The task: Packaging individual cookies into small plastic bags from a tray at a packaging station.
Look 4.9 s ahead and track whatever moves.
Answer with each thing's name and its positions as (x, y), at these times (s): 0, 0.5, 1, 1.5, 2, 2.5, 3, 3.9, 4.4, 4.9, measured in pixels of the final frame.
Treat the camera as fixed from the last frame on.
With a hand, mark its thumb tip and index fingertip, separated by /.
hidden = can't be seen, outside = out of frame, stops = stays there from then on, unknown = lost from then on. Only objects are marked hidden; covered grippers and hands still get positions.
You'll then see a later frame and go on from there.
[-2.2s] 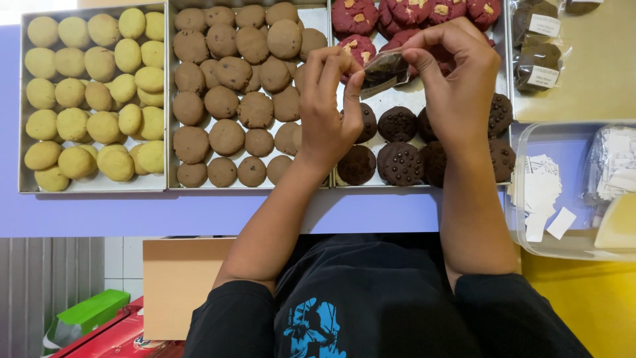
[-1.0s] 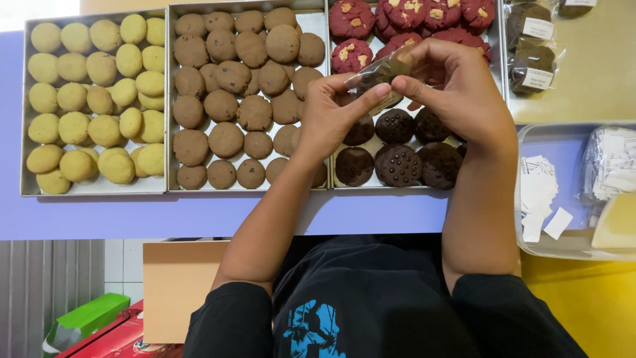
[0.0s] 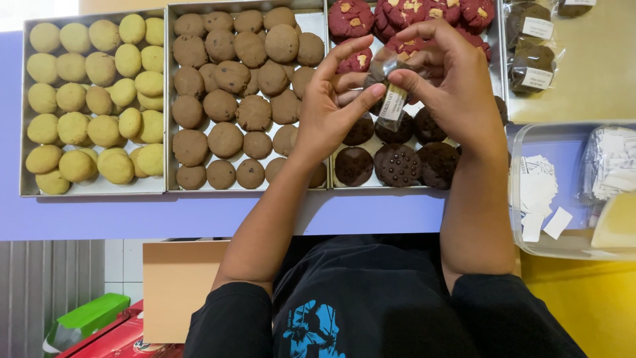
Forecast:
bagged chocolate cookie with label: (391, 89) (400, 75) (407, 71) (405, 76) (394, 96) (392, 108) (393, 99) (392, 69) (598, 73) hidden
left hand: (383, 89)/(369, 41) (390, 100)/(379, 45) (374, 87)/(372, 80) (372, 91)/(360, 107) (381, 85)/(378, 78) (375, 80)/(371, 81) (383, 87)/(368, 65) (369, 79)/(377, 67) (351, 68)/(367, 75) (349, 59)/(365, 69)
right hand: (384, 73)/(399, 43) (407, 60)/(407, 65) (420, 48)/(416, 59) (419, 52)/(414, 58) (387, 85)/(394, 75) (377, 99)/(383, 85) (384, 86)/(389, 75) (404, 68)/(410, 59) (597, 96)/(622, 80) outside

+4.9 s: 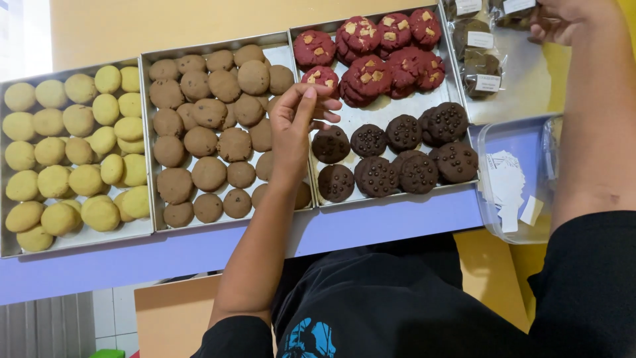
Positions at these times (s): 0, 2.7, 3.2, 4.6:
small clear plastic bag: hidden outside (533, 155) (345, 105)
left hand: (313, 90)/(329, 97) (336, 92)/(348, 97) (372, 135)/(379, 94) (337, 103)/(336, 103)
right hand: (537, 2)/(535, 7) outside (563, 129)/(565, 125) (349, 102)/(353, 81)

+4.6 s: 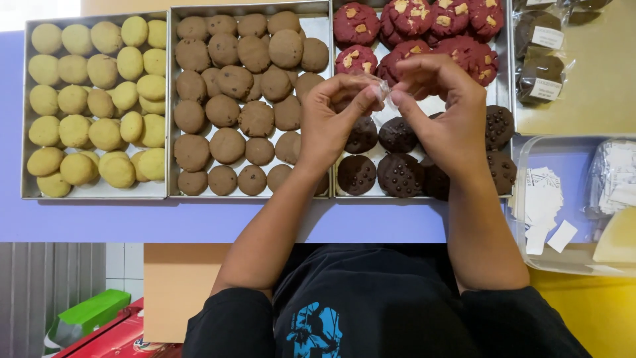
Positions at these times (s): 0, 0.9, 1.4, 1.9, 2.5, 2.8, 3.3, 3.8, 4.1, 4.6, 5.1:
dark chocolate chip cookie: (401, 175) (403, 176) (447, 82) (422, 59) (409, 90) (411, 95) (406, 107) (409, 102) (404, 107) (400, 99) (386, 102)
small clear plastic bag: (385, 94) (344, 81) (366, 87) (393, 120) (395, 117) (396, 120) (402, 121) (395, 125) (390, 124) (394, 121) (391, 112)
left hand: (376, 91)/(374, 90) (346, 81)/(331, 52) (343, 84)/(357, 75) (372, 94)/(374, 100) (376, 97)/(373, 105) (383, 100)/(373, 102) (392, 103)/(382, 79) (389, 111)/(377, 73) (392, 109)/(380, 74) (391, 108)/(379, 73) (388, 103)/(370, 67)
right hand: (390, 92)/(400, 68) (405, 187)/(399, 159) (457, 82)/(469, 59) (436, 52)/(448, 41) (421, 81)/(423, 66) (420, 85)/(421, 73) (411, 95)/(414, 74) (415, 83)/(429, 65) (404, 87)/(417, 77) (419, 66)/(410, 73) (395, 103)/(397, 77)

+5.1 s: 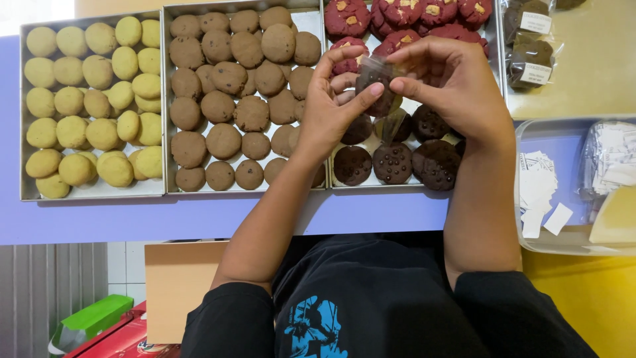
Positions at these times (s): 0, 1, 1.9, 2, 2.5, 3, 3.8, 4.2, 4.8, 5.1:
dark chocolate chip cookie: (379, 89) (386, 103) (363, 77) (362, 79) (361, 77) (363, 80) (357, 81) (360, 82) (360, 83) (356, 78)
small clear plastic bag: (384, 97) (387, 96) (374, 64) (373, 67) (367, 69) (369, 72) (369, 73) (372, 74) (370, 75) (365, 70)
left hand: (380, 88)/(361, 54) (388, 104)/(384, 67) (363, 80)/(364, 60) (360, 79)/(362, 59) (359, 70)/(358, 51) (362, 74)/(359, 52) (357, 79)/(348, 65) (360, 79)/(352, 63) (360, 80)/(354, 62) (351, 73)/(353, 56)
right hand: (386, 87)/(388, 62) (399, 63)/(405, 60) (435, 37)/(432, 33) (459, 57)/(444, 17) (543, 200)/(553, 173) (560, 187)/(563, 183) unknown

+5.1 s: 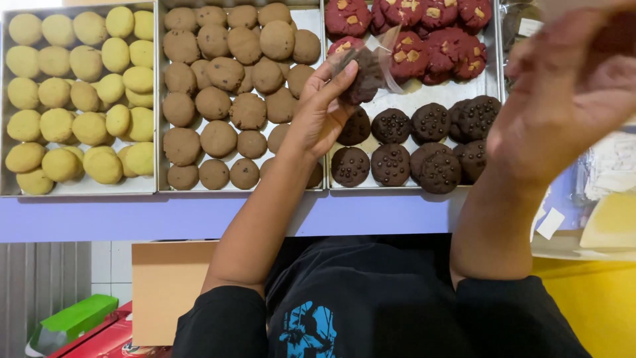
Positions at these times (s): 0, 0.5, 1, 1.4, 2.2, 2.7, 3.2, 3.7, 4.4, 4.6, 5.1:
dark chocolate chip cookie: (359, 75) (358, 82) (372, 84) (376, 85) (376, 82) (376, 82) (377, 82) (377, 83) (364, 59) (372, 67) (376, 83)
small clear plastic bag: (369, 67) (368, 72) (379, 78) (383, 80) (381, 78) (383, 77) (383, 78) (385, 79) (367, 50) (374, 57) (376, 76)
small white paper label: hidden (403, 65) (388, 79) (382, 81) (374, 77) (366, 82) (364, 86) (364, 88) (343, 69) (375, 91) (378, 102)
left hand: (354, 69)/(356, 52) (357, 67)/(367, 51) (353, 67)/(374, 56) (349, 71)/(375, 56) (344, 68)/(371, 52) (345, 69)/(372, 53) (347, 71)/(373, 54) (349, 72)/(375, 54) (353, 71)/(338, 53) (367, 82)/(342, 63) (353, 66)/(356, 68)
right hand: (570, 45)/(583, 18) (424, 50)/(420, 55) (408, 58)/(399, 68) (405, 62)/(389, 65) (427, 52)/(387, 70) (420, 49)/(376, 70) (410, 58)/(375, 81) (417, 70)/(374, 87) (375, 74)/(396, 44) (387, 65)/(399, 52) (401, 61)/(404, 60)

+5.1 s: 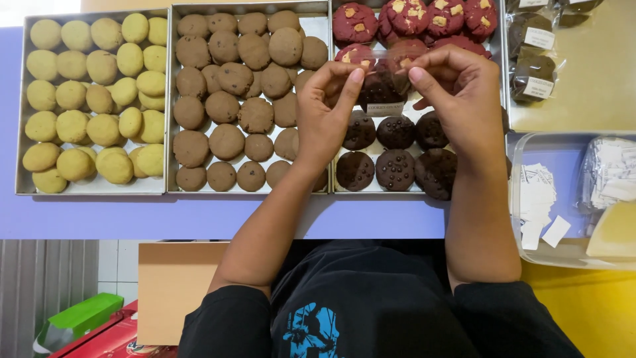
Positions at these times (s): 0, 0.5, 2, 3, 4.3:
dark chocolate chip cookie: (383, 92) (384, 75) (378, 75) (387, 74) (404, 106)
small clear plastic bag: (383, 85) (384, 73) (379, 77) (388, 75) (405, 106)
left hand: (361, 75)/(363, 76) (361, 75)/(367, 71) (358, 77)/(353, 87) (372, 92)/(375, 88) (404, 125)/(385, 65)
right hand: (408, 70)/(411, 69) (412, 64)/(410, 64) (402, 76)/(407, 89) (408, 67)/(427, 86) (413, 71)/(448, 50)

